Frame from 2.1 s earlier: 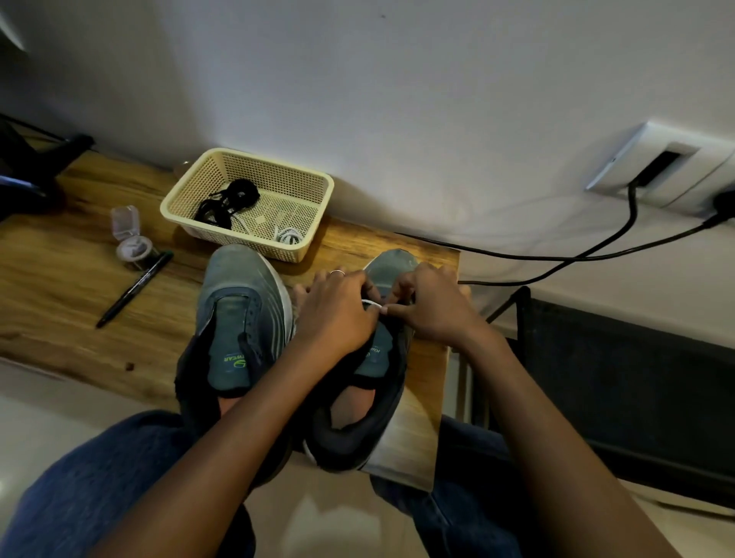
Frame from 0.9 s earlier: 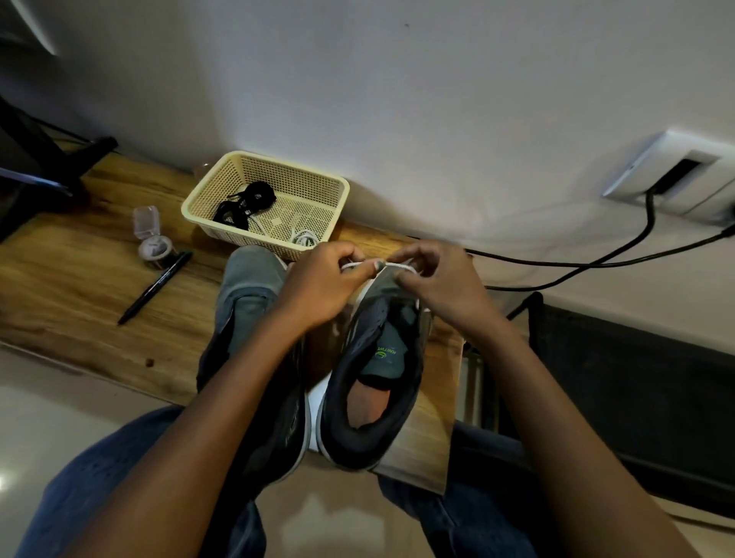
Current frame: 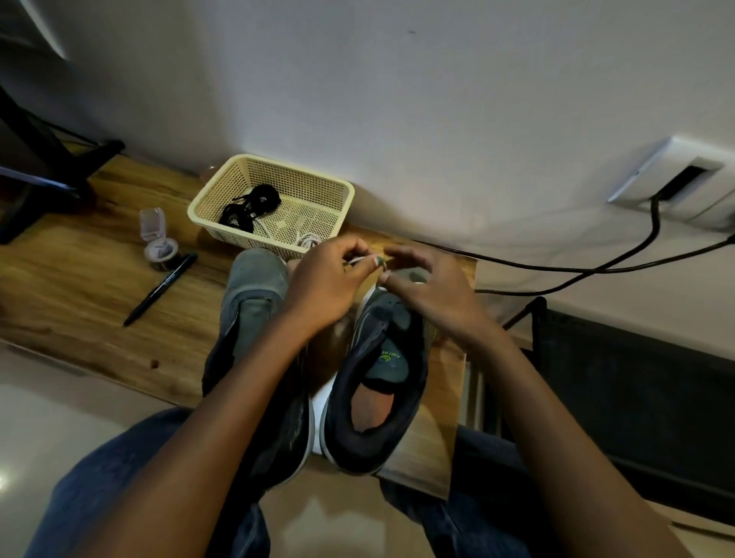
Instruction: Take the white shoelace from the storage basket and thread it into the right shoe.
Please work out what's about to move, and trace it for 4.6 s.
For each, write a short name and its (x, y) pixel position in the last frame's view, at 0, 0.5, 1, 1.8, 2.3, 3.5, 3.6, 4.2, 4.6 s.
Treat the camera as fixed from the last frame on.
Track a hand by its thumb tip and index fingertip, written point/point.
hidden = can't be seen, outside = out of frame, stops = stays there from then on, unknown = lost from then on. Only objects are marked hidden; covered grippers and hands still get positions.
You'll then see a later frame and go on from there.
white shoelace: (377, 261) (415, 292) (405, 274) (404, 298) (395, 307) (419, 291) (421, 290) (415, 290) (408, 289)
left hand: (378, 253)/(376, 262) (372, 255)/(378, 264) (387, 269)/(392, 279) (390, 314)/(382, 293) (394, 312)/(388, 296) (386, 308)/(388, 293) (387, 307)/(389, 293) (388, 302)/(390, 293) (374, 295)/(381, 291)
right hand: (380, 275)/(378, 254) (436, 266)/(442, 237) (403, 284)/(400, 266) (403, 309)/(404, 313) (399, 306)/(404, 311) (390, 309)/(388, 310) (393, 307)/(387, 308) (397, 306)/(405, 301) (396, 312)/(404, 301)

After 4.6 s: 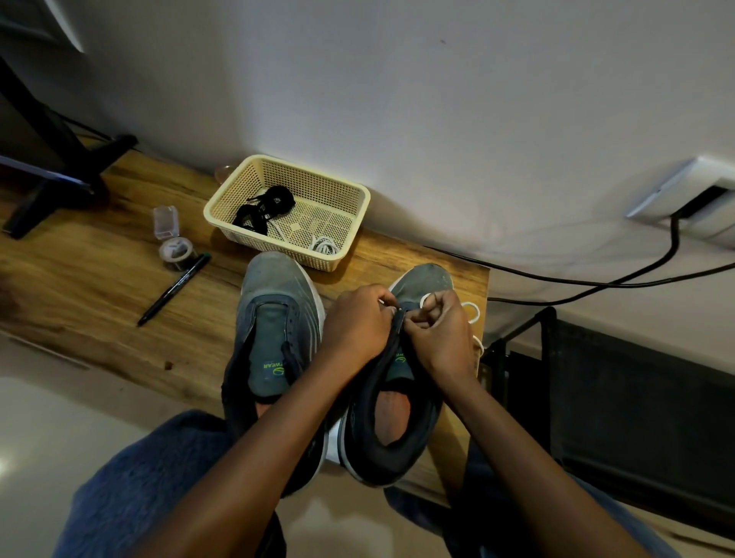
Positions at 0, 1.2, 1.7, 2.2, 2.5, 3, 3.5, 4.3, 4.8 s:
white shoelace: (425, 299) (440, 303) (437, 315) (426, 304) (425, 295) (412, 312) (413, 306) (415, 309) (413, 304)
left hand: (390, 303)/(397, 300) (410, 292)/(407, 292) (375, 264)/(379, 269) (337, 224)/(339, 219) (398, 280)/(392, 240) (379, 272)/(376, 276) (376, 261)/(371, 263) (408, 286)/(397, 276) (396, 279)/(395, 277)
right hand: (411, 321)/(421, 311) (409, 331)/(425, 319) (457, 299)/(452, 289) (447, 333)/(456, 336) (442, 283)/(443, 288) (417, 301)/(432, 295) (434, 309)/(432, 303) (434, 314)/(431, 305) (433, 317)/(429, 309)

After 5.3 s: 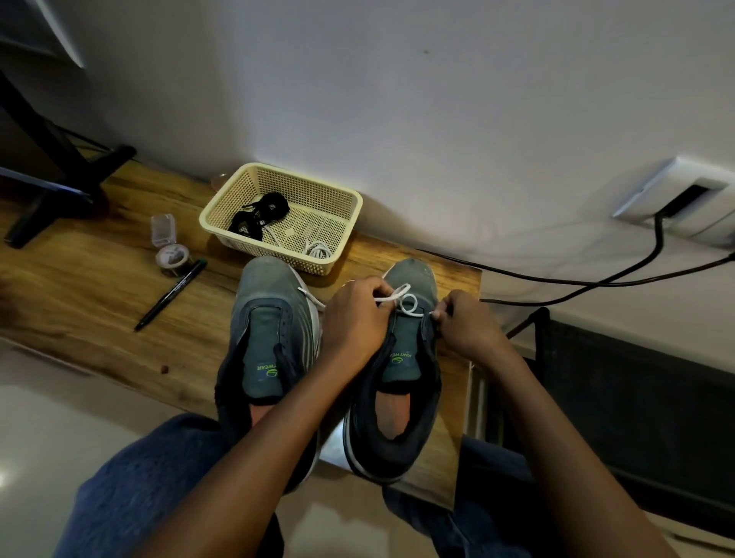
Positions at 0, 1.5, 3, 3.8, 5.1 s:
white shoelace: (405, 300) (452, 344) (560, 259) (585, 153) (538, 142)
grey-green right sneaker: (395, 373) (395, 373) (427, 424) (396, 365) (419, 377)
left hand: (393, 296)/(394, 295) (422, 77)/(455, 135) (693, 35)/(685, 39) outside outside
right hand: (438, 309)/(437, 314) (623, 209)/(612, 219) (528, 302)/(533, 303) (421, 325)/(439, 327) outside

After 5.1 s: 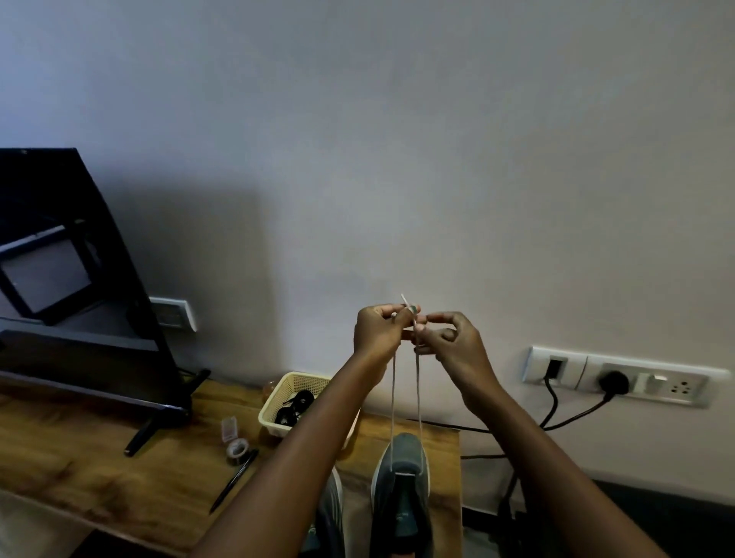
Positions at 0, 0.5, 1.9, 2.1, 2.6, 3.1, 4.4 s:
white shoelace: (416, 377) (442, 389) (429, 380) (428, 381) (430, 379) (422, 378) (380, 465)
grey-green right sneaker: (402, 497) (402, 497) (402, 497) (402, 497) (402, 497) (402, 497) (396, 510)
left hand: (412, 309)/(418, 309) (431, 328)/(440, 336) (431, 319)/(452, 326) (433, 321)/(451, 330) (434, 321)/(451, 328) (432, 313)/(448, 313) (403, 494)/(393, 476)
right hand: (417, 324)/(422, 318) (450, 332)/(443, 334) (446, 319)/(442, 314) (445, 316)/(438, 315) (443, 302)/(437, 304) (460, 324)/(454, 315) (404, 459)/(398, 456)

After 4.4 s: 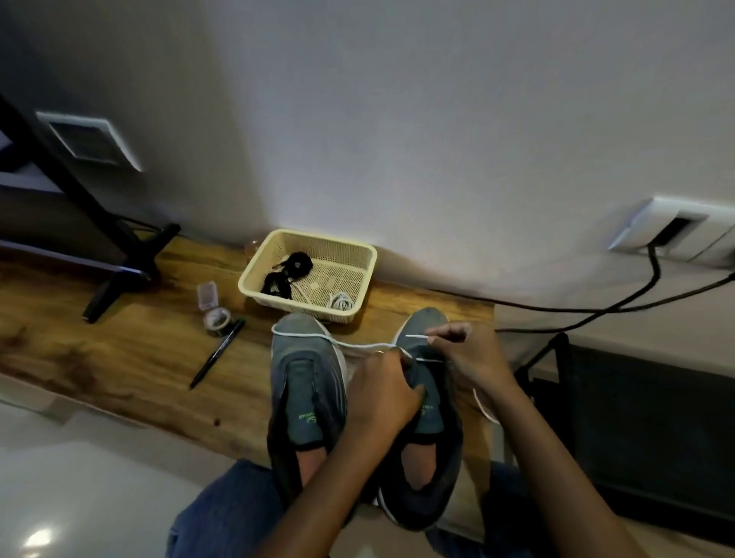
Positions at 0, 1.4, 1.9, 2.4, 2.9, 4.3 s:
white shoelace: (396, 346) (399, 355) (400, 355) (399, 354) (396, 354) (406, 365)
left hand: (426, 383)/(413, 360) (396, 369)/(402, 363) (399, 367)/(404, 360) (391, 358)/(400, 366) (395, 365)/(397, 369) (395, 353)/(390, 356)
right hand: (428, 340)/(421, 336) (411, 372)/(411, 370) (404, 370)/(408, 371) (402, 372)/(414, 366) (414, 372)/(412, 361) (408, 373)/(403, 359)

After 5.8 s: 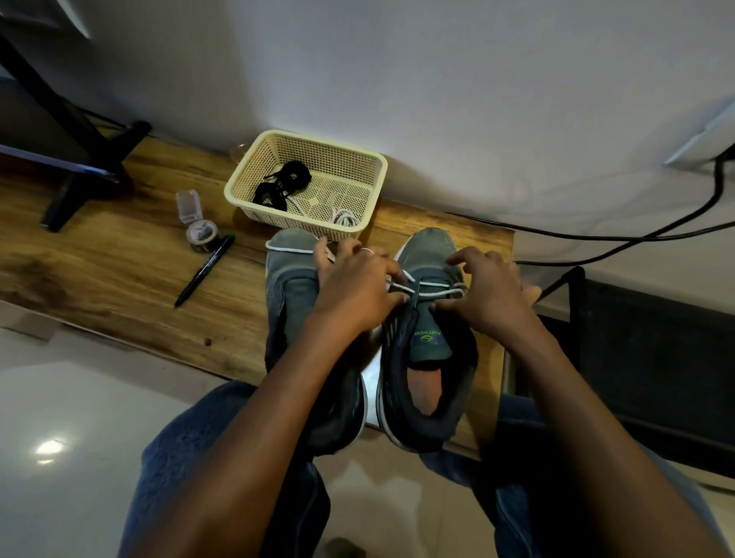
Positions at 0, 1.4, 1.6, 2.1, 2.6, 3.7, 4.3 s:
white shoelace: (420, 289) (415, 285) (414, 286) (413, 256) (445, 260) (439, 280) (450, 287)
left hand: (413, 288)/(408, 277) (376, 263)/(371, 260) (390, 265)/(392, 246) (430, 218)/(434, 254) (364, 183)/(374, 217) (443, 246)/(452, 227) (452, 275)/(442, 275)
right hand: (428, 303)/(447, 259) (425, 308)/(445, 270) (425, 307)/(445, 268) (408, 264)/(413, 246) (509, 220)/(506, 227) (445, 257)/(439, 250) (455, 309)/(463, 290)

